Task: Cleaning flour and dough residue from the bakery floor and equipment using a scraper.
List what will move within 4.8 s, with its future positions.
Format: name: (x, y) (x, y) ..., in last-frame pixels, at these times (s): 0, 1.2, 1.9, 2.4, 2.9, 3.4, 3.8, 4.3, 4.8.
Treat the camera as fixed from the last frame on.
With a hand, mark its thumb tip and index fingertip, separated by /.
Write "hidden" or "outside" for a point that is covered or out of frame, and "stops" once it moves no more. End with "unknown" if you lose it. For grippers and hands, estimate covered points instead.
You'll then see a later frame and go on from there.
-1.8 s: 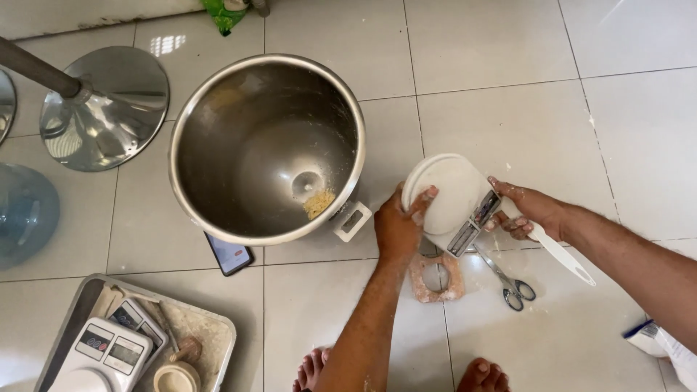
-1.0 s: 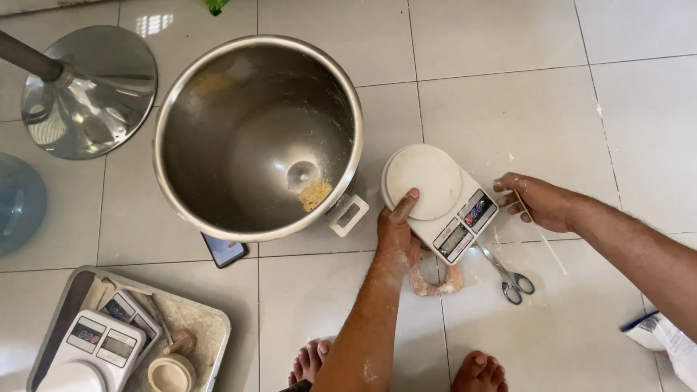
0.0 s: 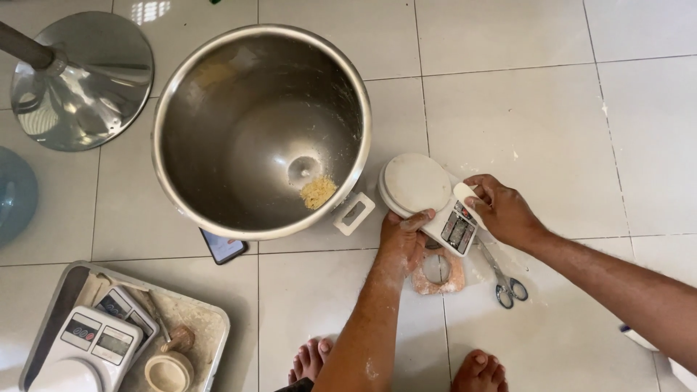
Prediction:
white kitchen scale with cream platform: (431, 201) (434, 202) (435, 195) (434, 193) (437, 185) (433, 181) (438, 180) (431, 178) (432, 175)
white plastic scraper spatula: (477, 215) (500, 205) (484, 227) (494, 211) (486, 245) (490, 225) (490, 224) (497, 207) (477, 229)
left hand: (441, 211)/(422, 190) (430, 219)/(418, 195) (431, 214)/(417, 192) (433, 214)/(417, 190) (441, 211)/(426, 183) (438, 209)/(422, 178) (438, 210)/(421, 175) (436, 208)/(421, 179) (440, 210)/(426, 183)
right hand: (471, 198)/(467, 183) (481, 202)/(480, 186) (471, 221)/(467, 204) (475, 214)/(474, 197) (469, 211)/(469, 194) (481, 210)/(471, 189) (484, 222)/(475, 197) (482, 216)/(472, 187) (476, 227)/(459, 201)

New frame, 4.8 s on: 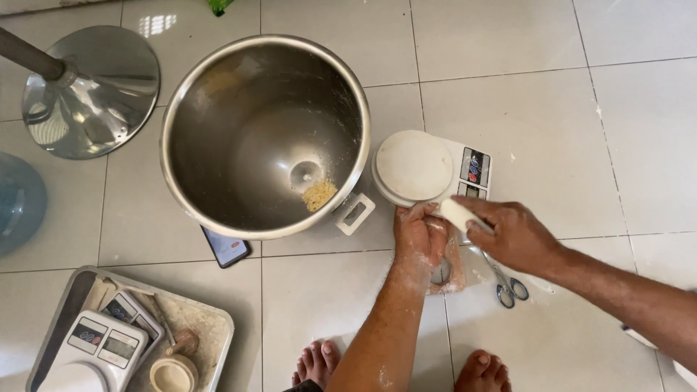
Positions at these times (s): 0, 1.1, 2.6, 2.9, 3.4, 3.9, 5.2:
white kitchen scale with cream platform: (431, 174) (430, 173) (426, 220) (427, 220) (428, 217) (442, 207) (274, 285)
white plastic scraper spatula: (475, 224) (484, 224) (505, 195) (493, 189) (508, 201) stops
large steel mixing bowl: (266, 137) (266, 137) (266, 137) (266, 137) (266, 137) (266, 137) (285, 107)
left hand: (439, 208)/(426, 182) (431, 208)/(421, 183) (404, 237)/(396, 223) (402, 239)/(397, 224) (402, 236)/(397, 218) (417, 224)/(407, 201) (237, 296)/(246, 267)
right hand: (474, 223)/(457, 198) (487, 224)/(472, 200) (511, 194)/(504, 177) (489, 194)/(484, 175) (457, 210)/(451, 194) (473, 194)/(458, 196) (373, 81)/(383, 79)

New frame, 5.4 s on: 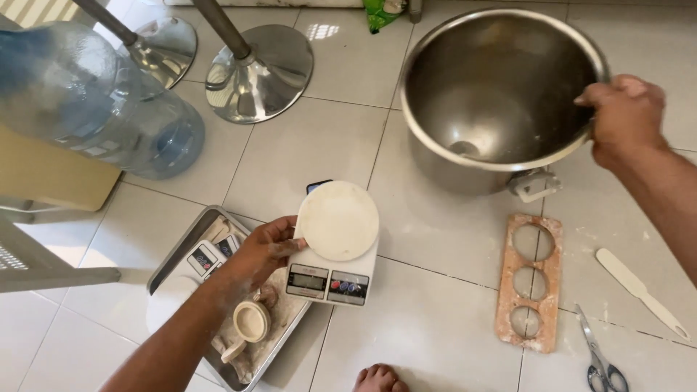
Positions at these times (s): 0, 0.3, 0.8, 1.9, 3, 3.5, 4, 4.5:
white kitchen scale with cream platform: (335, 242) (285, 258) (204, 285) (199, 277) (199, 278) (199, 278) (205, 262) (194, 256)
large steel mixing bowl: (503, 100) (555, 74) (583, 74) (619, 60) stops
metal tray with scales and baking tools: (234, 298) (234, 298) (234, 298) (234, 298) (234, 298) (230, 292) (235, 278) (227, 271)
left hand: (306, 248)/(312, 228) (254, 258)/(260, 241) (176, 292)/(169, 288) (176, 314)/(171, 310) (199, 359)/(197, 352) (226, 353)/(213, 353) (231, 359)/(241, 344) (224, 341)/(227, 338)
right hand: (581, 98)/(603, 99) (436, 297)/(439, 288) (365, 378)/(376, 366) unknown

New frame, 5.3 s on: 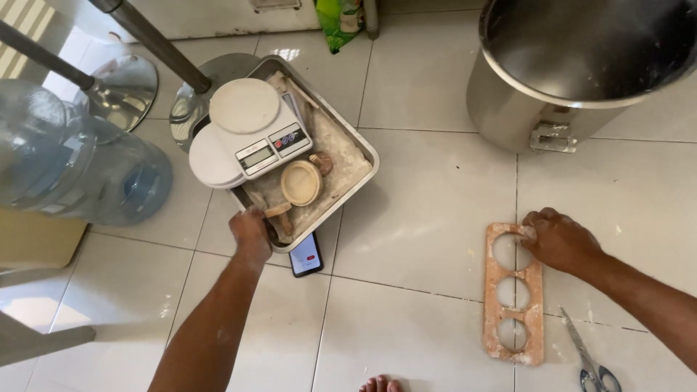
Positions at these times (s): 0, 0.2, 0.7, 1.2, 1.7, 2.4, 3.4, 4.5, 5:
white kitchen scale with cream platform: (256, 124) (301, 102) (345, 105) (359, 99) stops
metal tray with scales and baking tools: (285, 154) (323, 134) (354, 136) stops
wooden board with three holes: (514, 293) (514, 293) (503, 266) (452, 197) (385, 150) (371, 162) stops
dark-handled scissors: (587, 359) (587, 359) (587, 359) (587, 359) (587, 359) (587, 359) (489, 322) (354, 191) (362, 187)
left hand: (259, 214)/(251, 214) (298, 204)/(296, 197) (323, 182)/(325, 192) (314, 181)/(314, 179) (282, 184)/(278, 175) (353, 265)/(365, 252) (452, 332)/(459, 325) (347, 207)/(347, 201) (344, 200)/(348, 186)
right hand: (521, 240)/(525, 223) (524, 240)/(531, 228) (546, 226)/(541, 213) (513, 189)/(512, 185) (433, 139)/(435, 138) (521, 233)/(522, 233) (501, 329)/(492, 311) outside outside

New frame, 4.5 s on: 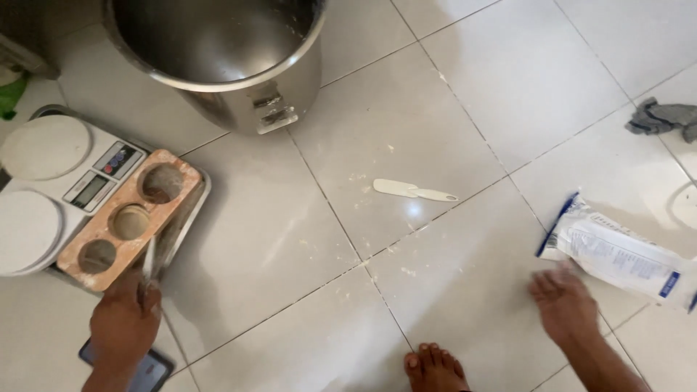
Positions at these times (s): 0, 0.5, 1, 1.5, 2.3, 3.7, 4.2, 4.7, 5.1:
large steel mixing bowl: (223, 49) (223, 49) (223, 49) (223, 49) (223, 49) (223, 49) (245, 21) (287, 82) (284, 79)
dark-handled scissors: (148, 267) (155, 255) (151, 254) (148, 266) (134, 293) stops
white and blue flour bag: (619, 254) (619, 254) (482, 173) (127, 173) (127, 189) stops
metal dough hook: (682, 201) hidden hidden hidden hidden (680, 227) (611, 109) (471, 23) (283, 83)
left hand: (152, 288)/(149, 282) (147, 281)/(142, 262) (152, 289)/(153, 270) (161, 284)/(170, 264) (248, 290)/(249, 275) (393, 251)/(399, 236) (270, 102)/(281, 87) (278, 167)/(296, 167) (291, 166)/(303, 162)
right hand: (575, 283)/(573, 272) (420, 358)/(420, 358) (492, 205)/(482, 192) (178, 182)/(171, 158) (510, 267)/(499, 251) (644, 238)/(647, 253) (579, 207)/(580, 206) (524, 135)/(532, 119) (348, 115)/(364, 99)

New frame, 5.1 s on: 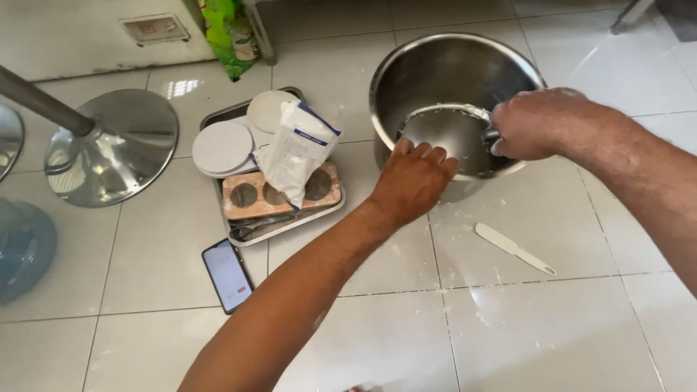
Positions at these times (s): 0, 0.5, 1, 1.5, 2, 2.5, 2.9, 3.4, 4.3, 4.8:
white plastic scraper spatula: (514, 248) (514, 248) (514, 248) (514, 248) (496, 240) (621, 205) (549, 158) (495, 207) (622, 302) (437, 312)
large steel mixing bowl: (455, 109) (457, 107) (462, 109) (454, 111) (463, 90) (464, 84) (469, 92) (467, 95) (461, 90) (454, 87)
metal dough hook: (463, 109) (440, 123) (452, 150) (462, 161) (477, 134) (477, 125) (475, 125) (479, 121) (482, 123) (486, 122)
left hand: (429, 174)/(438, 175) (429, 170)/(438, 175) (430, 168)/(438, 174) (437, 168)/(432, 170) (435, 149)/(435, 146) (436, 142)/(433, 139) (443, 144)/(436, 136) (448, 139)/(440, 133) (448, 139)/(437, 132) (443, 134)/(434, 133)
right hand: (499, 149)/(514, 142) (472, 153)/(489, 163) (478, 154)/(498, 167) (492, 125)/(493, 112) (503, 253)/(505, 235) (617, 213)/(621, 197) (557, 168)/(563, 161) (508, 213)/(502, 198) (615, 301)/(618, 295) (465, 323)/(465, 306)

